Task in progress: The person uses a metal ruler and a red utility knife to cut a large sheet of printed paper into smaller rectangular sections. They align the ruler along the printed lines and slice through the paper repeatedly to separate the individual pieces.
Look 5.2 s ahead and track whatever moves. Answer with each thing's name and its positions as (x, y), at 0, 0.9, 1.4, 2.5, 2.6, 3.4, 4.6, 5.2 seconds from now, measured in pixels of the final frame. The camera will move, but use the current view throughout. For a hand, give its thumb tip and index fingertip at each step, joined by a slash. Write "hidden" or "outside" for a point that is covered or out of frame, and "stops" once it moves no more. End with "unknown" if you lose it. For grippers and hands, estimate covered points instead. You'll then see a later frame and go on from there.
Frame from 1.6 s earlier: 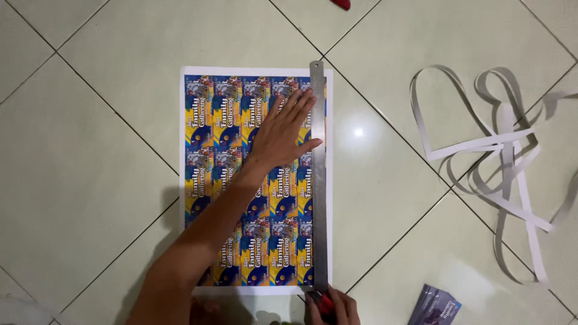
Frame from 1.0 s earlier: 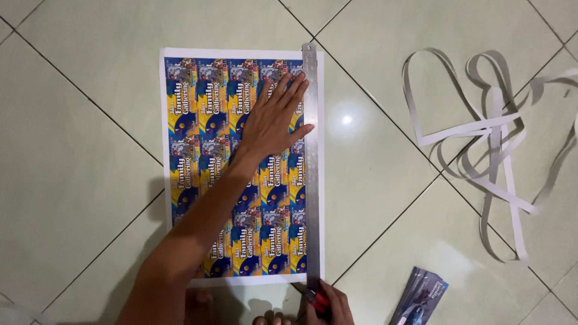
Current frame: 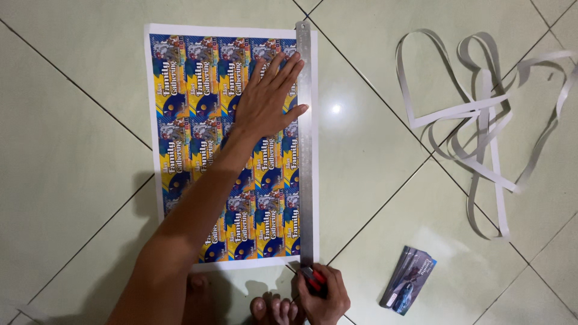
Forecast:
printed ticket sheet: (235, 149) (233, 152) (233, 151) (232, 152) (230, 151) (238, 158) stops
metal ruler: (305, 151) (306, 153) (306, 151) (304, 152) (304, 150) (309, 163) (307, 173) (311, 163)
red utility knife: (315, 278) (315, 286) (314, 282) (312, 282) (313, 282) (319, 288) (329, 237) (345, 128)
left hand: (308, 110)/(303, 66) (309, 113)/(304, 70) (308, 110)/(304, 71) (308, 109)/(302, 70) (308, 110)/(302, 69) (312, 114)/(309, 70) (311, 116)/(306, 66) (320, 141)/(309, 63)
right hand: (302, 274)/(314, 270) (303, 286)/(316, 281) (302, 283)/(316, 278) (300, 281)/(314, 277) (301, 283)/(314, 278) (307, 289)/(317, 285) (314, 255)/(327, 251) (343, 142)/(342, 128)

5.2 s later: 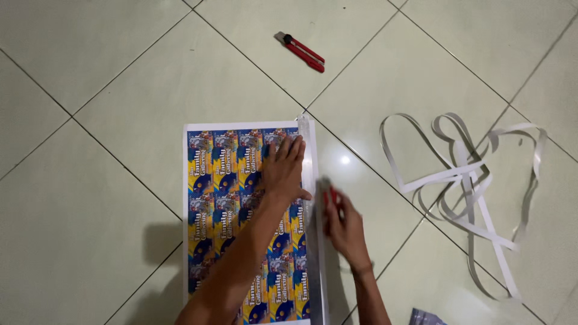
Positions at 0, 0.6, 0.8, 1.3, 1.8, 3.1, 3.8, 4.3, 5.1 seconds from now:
metal ruler: (311, 226) (310, 214) (310, 214) (309, 220) (310, 235) (310, 232) (308, 219) stops
red utility knife: (332, 199) (312, 135) (309, 134) (311, 171) (312, 186) (316, 258) (317, 284) (317, 300) outside
left hand: (317, 207)/(305, 147) (305, 173)/(307, 143) (302, 178)/(305, 145) (295, 183)/(305, 144) (294, 203)/(307, 181) (311, 265)/(312, 226) (314, 289)/(310, 244) (315, 297)/(312, 262) (315, 313)/(312, 259)
right hand: (331, 210)/(331, 197) (310, 162)/(320, 132) (306, 160)/(315, 129) (308, 206)/(317, 171) (308, 222)/(318, 182) (311, 299)/(323, 258) outside/(325, 287) outside/(325, 305) outside

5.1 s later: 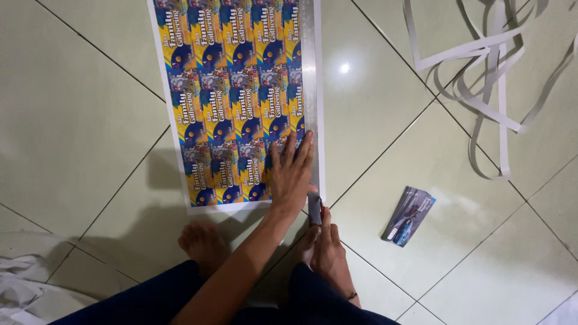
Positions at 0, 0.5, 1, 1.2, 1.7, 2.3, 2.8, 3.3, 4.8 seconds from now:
printed ticket sheet: (244, 101) (243, 112) (241, 125) (240, 125) (227, 102) (213, 96) (196, 86) (203, 90) (196, 92)
metal ruler: (311, 107) (310, 119) (312, 130) (321, 139) (344, 129) (320, 99) (302, 96) stops
red utility knife: (322, 211) (336, 228) (324, 214) (344, 213) (353, 214) (337, 190) (318, 187) (324, 189) (325, 192)
left hand: (315, 197)/(314, 145) (319, 206)/(314, 155) (299, 137)/(267, 114) (306, 142)/(268, 115) (239, 176)/(255, 133) (308, 106)/(305, 67) (309, 66)/(304, 19) (306, 65)/(299, 20) (304, 64)/(296, 19)
right hand: (315, 235)/(327, 211) (335, 247)/(339, 242) (310, 231)/(327, 234) (329, 222)/(335, 226) (283, 265)/(283, 259) (323, 191)/(341, 178) (303, 185)/(319, 179) (310, 188)/(322, 181) (312, 188)/(321, 181)

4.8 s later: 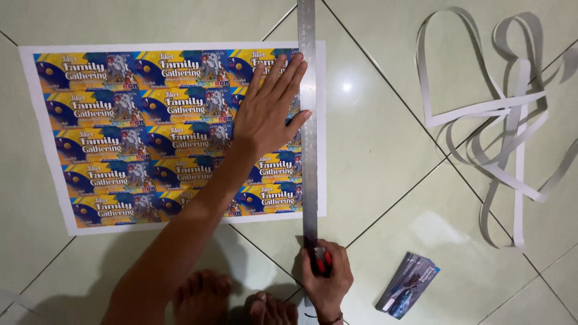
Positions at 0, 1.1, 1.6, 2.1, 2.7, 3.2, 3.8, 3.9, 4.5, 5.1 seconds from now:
printed ticket sheet: (184, 138) (182, 138) (182, 137) (185, 137) (180, 135) (157, 136) (173, 137) (177, 136) (182, 134) (187, 132)
metal ruler: (310, 147) (309, 146) (309, 145) (311, 146) (304, 146) (298, 152) (309, 145) (313, 143) (313, 139) (312, 136)
red utility knife: (322, 260) (321, 261) (322, 259) (322, 258) (327, 218) (326, 216) (335, 219) (336, 217) (336, 167) (329, 50)
left hand: (311, 115)/(306, 68) (310, 114)/(305, 68) (311, 113)/(306, 67) (311, 114)/(308, 68) (306, 114)/(300, 67) (296, 108)/(289, 55) (311, 111)/(306, 57) (314, 111)/(308, 58) (314, 134)/(311, 54) (301, 111)/(310, 58)
right hand: (307, 253)/(319, 247) (307, 254)/(319, 249) (309, 254)/(320, 247) (309, 253)/(321, 247) (312, 227)/(322, 241) (307, 230)/(321, 243) (317, 231)/(327, 237) (319, 230)/(328, 234) (319, 182)/(332, 195) (324, 83)/(341, 46)

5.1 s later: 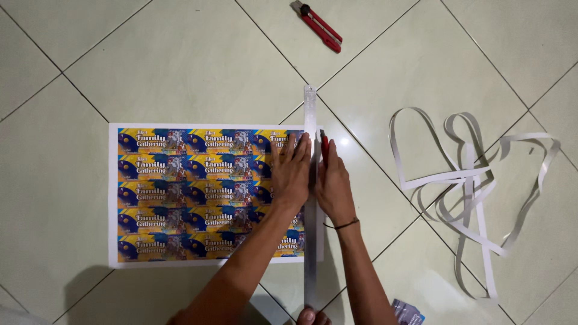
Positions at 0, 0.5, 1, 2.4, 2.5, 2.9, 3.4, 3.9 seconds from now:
red utility knife: (324, 147) (317, 141) (314, 173) (311, 228) (311, 238) (312, 243) (311, 266) (314, 285)
left hand: (302, 179)/(310, 145) (303, 176)/(311, 143) (299, 188)/(308, 144) (306, 231)/(305, 191) (308, 235)/(307, 202) (307, 249)/(306, 206) (307, 254)/(305, 204) (307, 260)/(303, 209)
right hand: (321, 168)/(332, 144) (314, 166)/(325, 141) (307, 208)/(322, 172) (312, 265)/(319, 231) (314, 278)/(319, 242) (314, 281)/(319, 245) (309, 315)/(318, 270) (312, 312)/(315, 283)

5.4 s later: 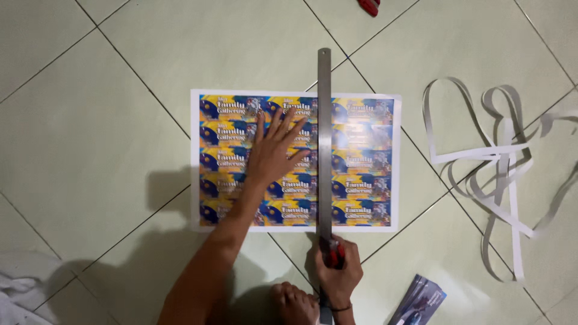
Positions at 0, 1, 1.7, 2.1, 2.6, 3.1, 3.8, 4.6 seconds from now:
left hand: (310, 156)/(307, 122) (326, 164)/(322, 127) (323, 161)/(319, 125) stops
right hand: (321, 251)/(333, 241) (318, 252)/(331, 244) (316, 251)/(332, 246) (317, 252)/(331, 248) (317, 251)/(331, 248) (317, 257)/(331, 258) stops

